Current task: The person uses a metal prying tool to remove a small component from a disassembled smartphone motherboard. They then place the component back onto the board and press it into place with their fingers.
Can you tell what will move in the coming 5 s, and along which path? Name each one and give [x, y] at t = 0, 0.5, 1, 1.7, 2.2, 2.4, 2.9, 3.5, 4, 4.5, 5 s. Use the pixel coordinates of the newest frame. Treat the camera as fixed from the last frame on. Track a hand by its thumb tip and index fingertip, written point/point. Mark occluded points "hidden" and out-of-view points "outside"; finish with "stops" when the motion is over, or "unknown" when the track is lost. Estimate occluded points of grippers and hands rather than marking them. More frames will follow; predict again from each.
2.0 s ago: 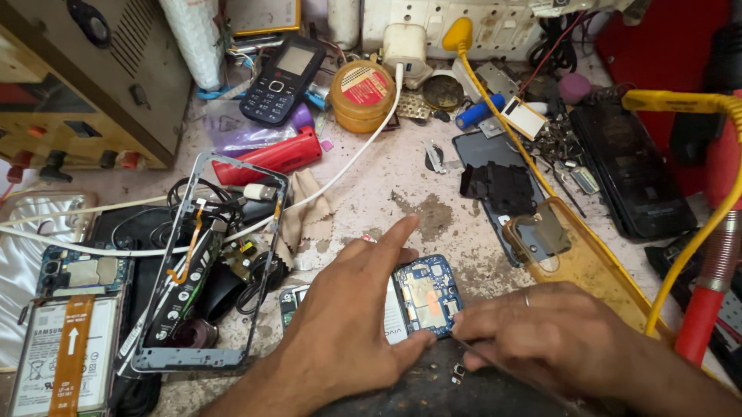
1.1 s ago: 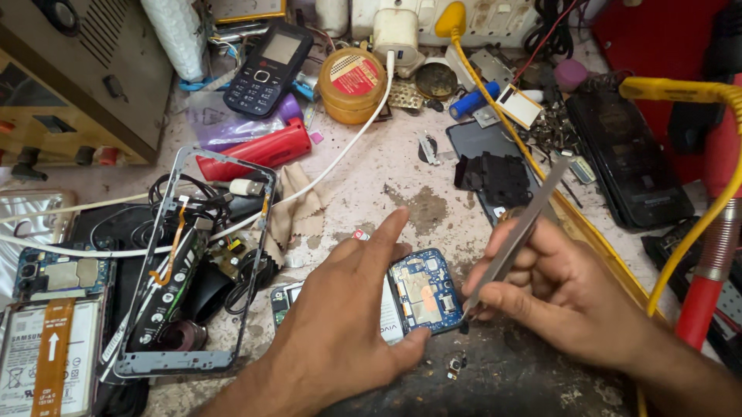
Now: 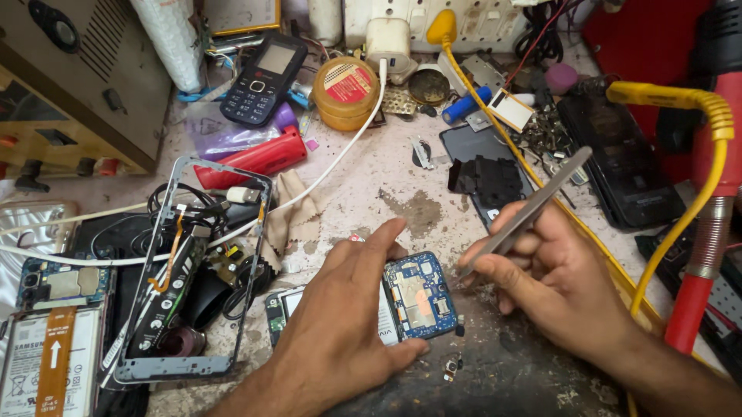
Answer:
metal tweezers: [522, 215] [523, 210] [527, 212] [514, 206] [500, 242] [506, 241] [497, 244] stops
left hand: [418, 351]/[396, 221] [418, 351]/[407, 232] [419, 352]/[408, 235] [420, 353]/[425, 249] [417, 351]/[418, 240] [420, 351]/[418, 239] [420, 350]/[414, 235] [418, 351]/[407, 232] stops
right hand: [487, 264]/[496, 229] [495, 242]/[498, 226] [494, 255]/[502, 226] [483, 263]/[490, 225] [478, 300]/[478, 269] [479, 297]/[479, 272] [478, 299]/[470, 268] [473, 304]/[467, 271] [474, 298]/[467, 264] [472, 302]/[464, 264] [475, 302]/[469, 271]

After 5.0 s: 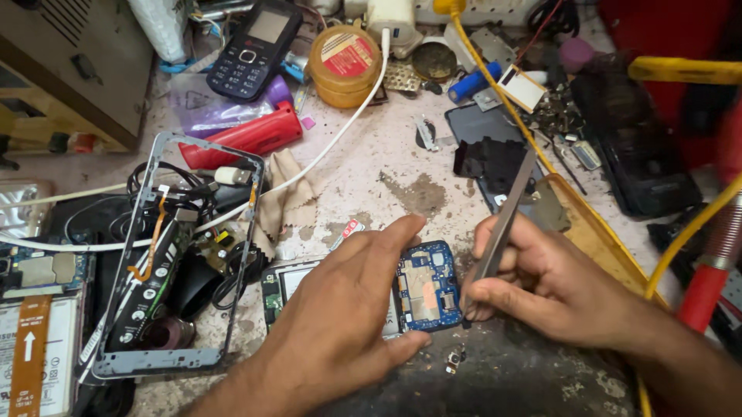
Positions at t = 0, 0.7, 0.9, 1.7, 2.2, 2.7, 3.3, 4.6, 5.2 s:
opened Vivo smartphone with blue motherboard: [364, 293] [361, 286] [358, 286] [355, 282] [363, 288] [397, 290] [329, 282] [376, 291] [375, 294]
metal tweezers: [502, 229] [502, 234] [518, 257] [508, 239] [515, 204] [510, 212] [480, 217] stops
tiny black phone module with metal connector: [466, 324] [466, 324] [466, 324] [466, 324] [466, 324] [466, 324] [467, 326] [469, 287] [469, 287]
left hand: [420, 343]/[412, 215] [416, 336]/[415, 218] [406, 328]/[405, 203] [405, 328]/[405, 199] [407, 334]/[412, 207] [439, 324]/[393, 185] [380, 261]/[297, 165] [383, 253]/[357, 192] [383, 254]/[353, 197]
right hand: [480, 292]/[475, 260] [479, 304]/[481, 275] [473, 315]/[483, 296] [472, 308]/[481, 272] [488, 260]/[484, 231] [498, 251]/[507, 202] [501, 352]/[476, 332] [500, 348]/[475, 338] [512, 277]/[498, 261]

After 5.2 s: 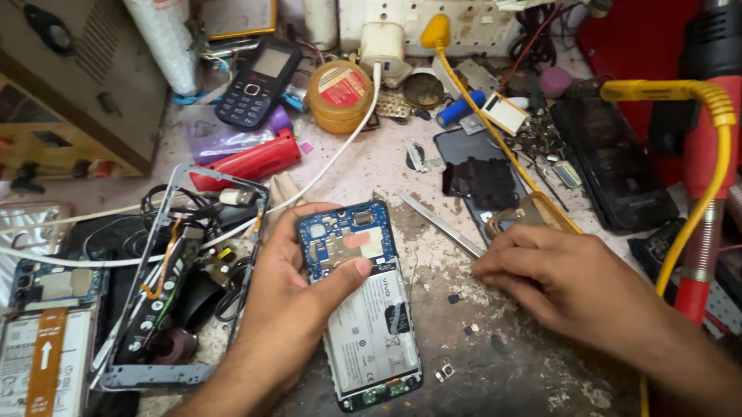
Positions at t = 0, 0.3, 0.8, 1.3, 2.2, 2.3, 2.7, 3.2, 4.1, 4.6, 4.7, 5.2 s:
opened Vivo smartphone with blue motherboard: [361, 303] [362, 303] [369, 328] [366, 341] [370, 358] stops
tiny black phone module with metal connector: [453, 299] [453, 299] [459, 282] [456, 285] [441, 304] [435, 309] [432, 315] [430, 303] [433, 303] [433, 310] [434, 310] [440, 311]
left hand: [367, 266]/[340, 213] [371, 266]/[344, 214] [387, 298]/[357, 236] [373, 312]/[339, 249] [421, 325]/[417, 287] [430, 329]/[424, 298] [421, 316]/[418, 300] [422, 309]/[425, 265] [423, 317]/[424, 289] [428, 321]/[427, 299] [428, 323]/[427, 302] [438, 320]/[439, 300]
right hand: [492, 288]/[479, 273] [469, 299]/[462, 280] [474, 281]/[459, 266] [464, 303]/[463, 282] [457, 296]/[445, 301] [452, 302]/[440, 303] [450, 325]/[432, 306] [466, 308]/[435, 290] [452, 321]/[459, 304] [456, 321]/[458, 300] [459, 322]/[458, 301] [459, 321]/[455, 305]

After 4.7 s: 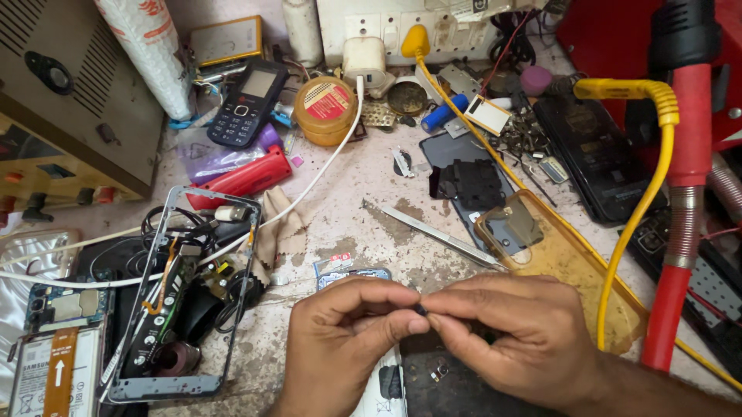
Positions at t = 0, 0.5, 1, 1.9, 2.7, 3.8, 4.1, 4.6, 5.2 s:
tiny black phone module with metal connector: [421, 309] [427, 309] [430, 311] [429, 318] [428, 321] [414, 297] [408, 294] [400, 304] [419, 284]
left hand: [413, 322]/[411, 301] [421, 318]/[420, 298] [421, 324]/[424, 298] [415, 333]/[418, 307] [418, 337]/[421, 285] [402, 304]/[407, 262] [403, 307]/[399, 242] [374, 310]/[354, 227] [399, 367]/[300, 245]
right hand: [438, 317]/[434, 297] [440, 317]/[436, 302] [443, 315]/[440, 308] [445, 322]/[440, 312] [443, 324]/[440, 313] [474, 285]/[480, 247] [446, 315]/[448, 258] [420, 320]/[416, 281] [428, 301]/[417, 276]

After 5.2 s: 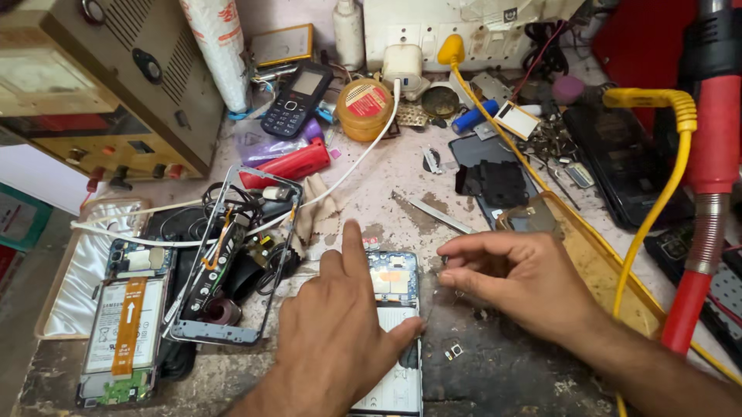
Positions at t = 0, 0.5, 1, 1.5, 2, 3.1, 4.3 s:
opened Vivo smartphone with blue motherboard: [384, 335] [369, 313] [416, 329] [439, 348] [435, 355] [443, 357] [444, 361]
tiny black phone module with metal connector: [444, 262] [443, 263] [444, 256] [431, 269] [437, 268] [439, 276] [441, 279]
left hand: [423, 329]/[340, 217] [415, 311]/[358, 199] [435, 291]/[410, 251] [419, 273]/[437, 267] [423, 274]/[436, 272] [430, 290]/[439, 275] [432, 286]/[436, 281]
right hand: [452, 277]/[443, 255] [448, 281]/[443, 253] [455, 273]/[453, 242] [440, 287]/[430, 251] [451, 274]/[435, 252] [452, 286]/[443, 268] [455, 278]/[443, 269]

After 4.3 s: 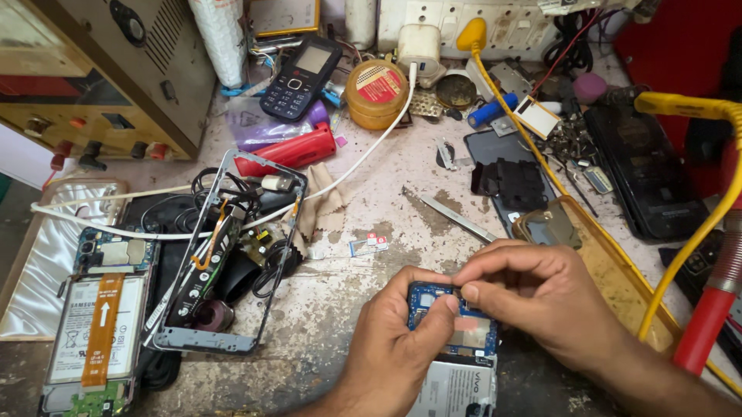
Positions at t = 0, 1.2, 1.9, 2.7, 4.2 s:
opened Vivo smartphone with blue motherboard: [451, 375] [444, 373] [427, 359] [425, 353] [433, 372]
tiny black and silver phone component: [496, 327] [496, 327] [496, 327] [494, 327] [459, 286]
left hand: [450, 302]/[453, 295] [429, 299]/[447, 288] [428, 276]/[425, 263] [383, 270]/[408, 241] [447, 287]/[450, 291]
right hand: [475, 293]/[461, 282] [478, 310]/[461, 288] [518, 246]/[505, 224] [500, 341]/[489, 326] [480, 288]/[494, 257]

